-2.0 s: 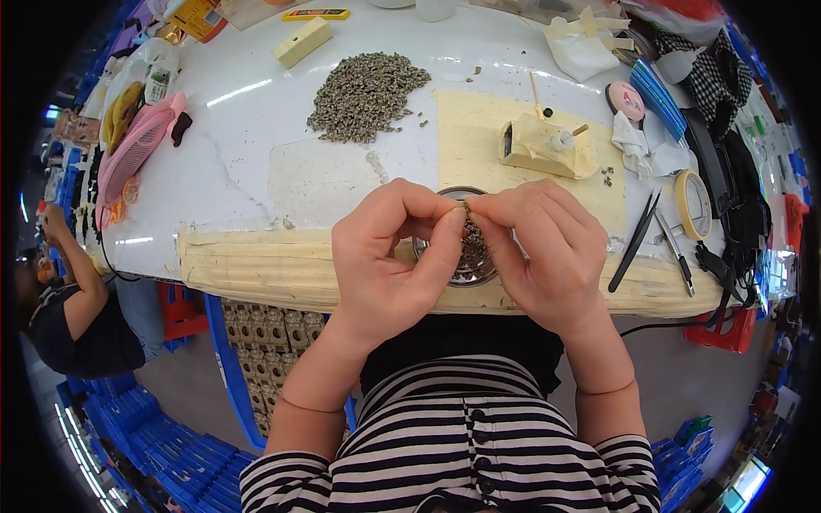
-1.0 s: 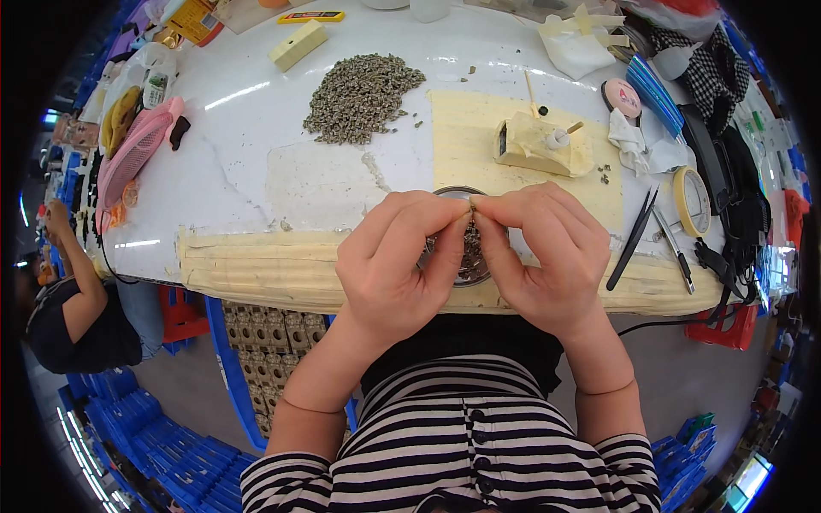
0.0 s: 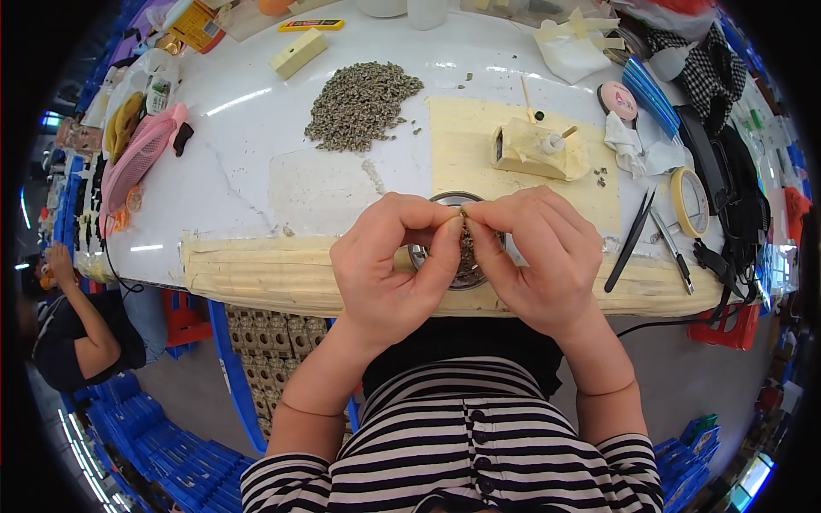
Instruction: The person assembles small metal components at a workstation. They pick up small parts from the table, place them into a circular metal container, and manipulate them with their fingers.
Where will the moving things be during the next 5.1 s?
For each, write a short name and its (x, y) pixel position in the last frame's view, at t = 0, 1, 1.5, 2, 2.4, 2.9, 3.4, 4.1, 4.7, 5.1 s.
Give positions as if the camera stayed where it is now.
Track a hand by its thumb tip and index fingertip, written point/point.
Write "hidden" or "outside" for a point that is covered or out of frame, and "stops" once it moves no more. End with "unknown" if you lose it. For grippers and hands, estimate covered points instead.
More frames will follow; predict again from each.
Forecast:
small metal component: (462, 212) (467, 216) (475, 224) (471, 210) (481, 216) (482, 217) (473, 210) (468, 215) (471, 222) (471, 222)
left hand: (451, 222)/(448, 218) (455, 228)/(451, 219) (460, 234)/(462, 216) (447, 223)/(451, 199) (451, 233)/(470, 212) (468, 240)/(470, 223) (451, 219)/(463, 204) (458, 235)/(463, 221) (458, 239)/(460, 233) (460, 237)/(460, 230)
right hand: (472, 221)/(479, 212) (475, 227)/(482, 218) (491, 230)/(487, 212) (485, 228)/(487, 208) (487, 231)/(490, 222) (496, 223)/(499, 211) (486, 224)/(490, 201) (483, 233)/(487, 210) (484, 235)/(488, 221) (484, 237)/(488, 222)

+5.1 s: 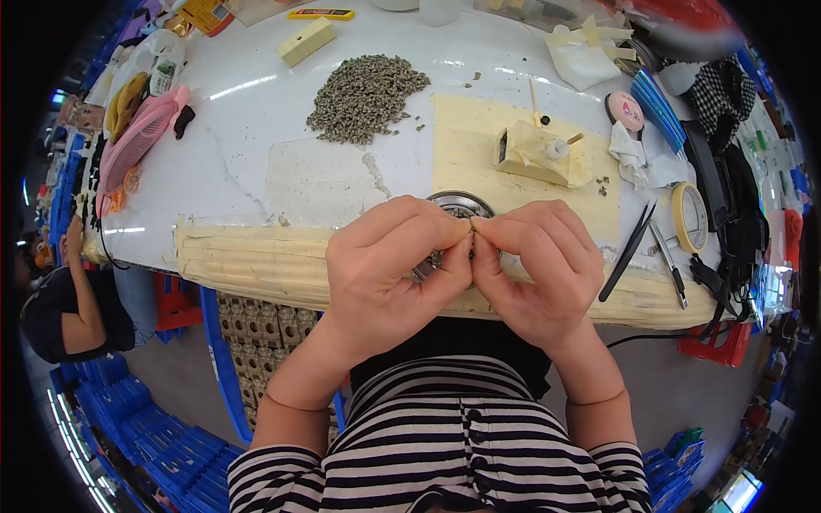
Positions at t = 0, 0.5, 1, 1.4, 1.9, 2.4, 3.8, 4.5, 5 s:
left hand: (459, 238)/(459, 230) (449, 231)/(458, 221) (442, 228)/(457, 220) (451, 242)/(456, 232) (458, 245)/(461, 235) (453, 230)/(460, 218) (463, 237)/(467, 218) (465, 235)/(465, 229) (470, 238)/(470, 235)

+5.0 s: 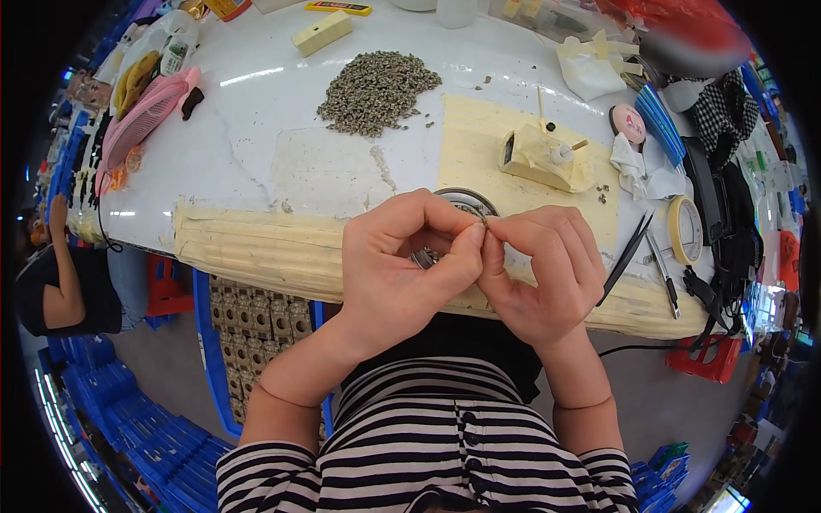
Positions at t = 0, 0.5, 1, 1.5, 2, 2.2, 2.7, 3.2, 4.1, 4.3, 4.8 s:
small metal component: (484, 221) (477, 210) (472, 216) (481, 223) (471, 212) (466, 211) (470, 214) (478, 216) (484, 218) (484, 217) (484, 211)
left hand: (474, 234)/(473, 231) (468, 226)/(467, 218) (457, 229)/(459, 222) (468, 238)/(470, 230) (463, 223)/(462, 225) (458, 222)/(458, 226) (463, 225)/(459, 231) (471, 228)/(470, 229) (478, 232)/(475, 229) (479, 233)/(478, 226) (471, 227)/(470, 217)
right hand: (490, 225)/(500, 222) (486, 223)/(491, 206) (485, 228)/(486, 214) (488, 234)/(498, 233) (485, 227)/(490, 216) (483, 226)/(484, 210) (483, 227)/(487, 212) (486, 225)/(496, 220) (491, 226)/(501, 218) (492, 228)/(501, 221) (494, 222)/(502, 208)

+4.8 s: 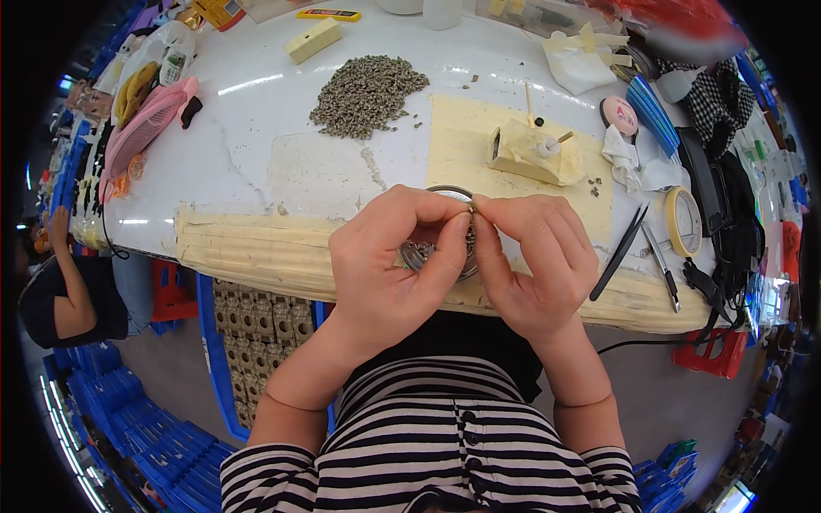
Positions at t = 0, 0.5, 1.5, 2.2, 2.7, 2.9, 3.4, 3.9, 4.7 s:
small metal component: (471, 206) (466, 207) (455, 213) (465, 206) (470, 209) (467, 209) (467, 214) (466, 212) (469, 206)
left hand: (458, 223)/(456, 213) (455, 221)/(454, 218) (448, 219)/(438, 234) (451, 218)/(449, 217) (460, 220)/(461, 213) (455, 219)/(459, 210) (456, 228)/(457, 222) (455, 224)/(454, 226) (458, 215)/(459, 216)

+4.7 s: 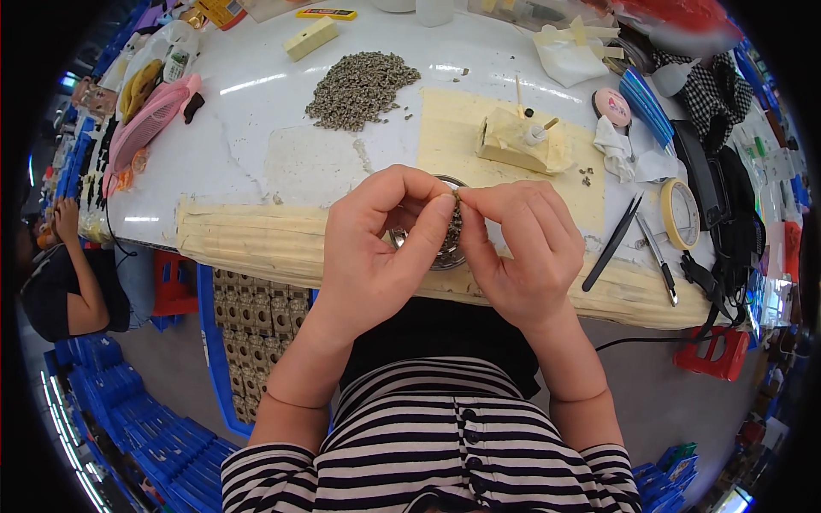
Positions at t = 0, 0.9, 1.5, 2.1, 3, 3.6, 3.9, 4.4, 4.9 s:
small metal component: (455, 192) (448, 199) (445, 197) (450, 191) (448, 199) (450, 200) (442, 198) (442, 203) (449, 198)
left hand: (445, 201)/(446, 203) (438, 209)/(440, 217) (432, 206)/(434, 210) (441, 202)/(443, 207) (442, 208)/(438, 216) (436, 212)/(437, 212) (433, 208)/(435, 219) (430, 209)/(434, 226) (435, 211)/(441, 205)
right hand: (467, 205)/(472, 192) (462, 210)/(464, 197) (458, 206)/(462, 194) (462, 201)/(466, 189) (462, 208)/(463, 196) (461, 209)/(463, 200) (458, 210)/(459, 193) (459, 223)/(457, 199) (462, 211)/(466, 194)

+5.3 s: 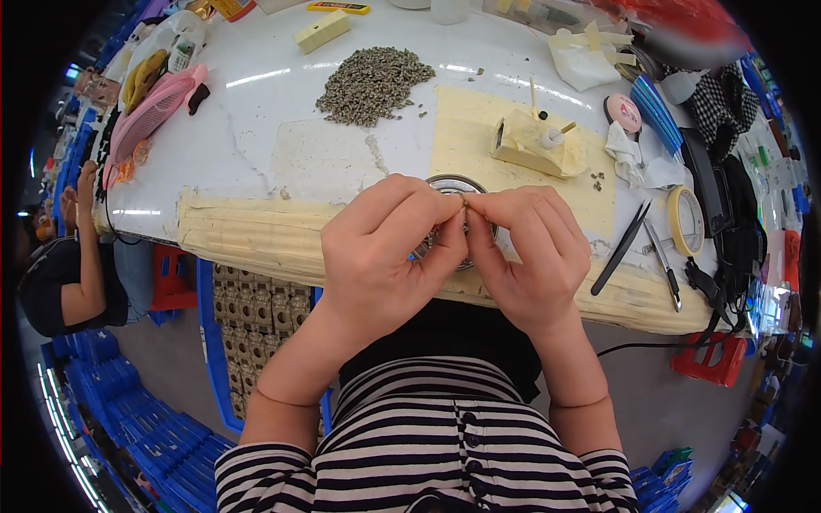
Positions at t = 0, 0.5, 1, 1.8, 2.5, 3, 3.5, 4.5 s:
left hand: (446, 211)/(451, 206) (449, 216)/(444, 218) (455, 219)/(453, 221) (449, 203)/(443, 223) (457, 212)/(456, 192) (450, 207)/(463, 192) (449, 216)/(458, 208) (453, 219)/(461, 209)

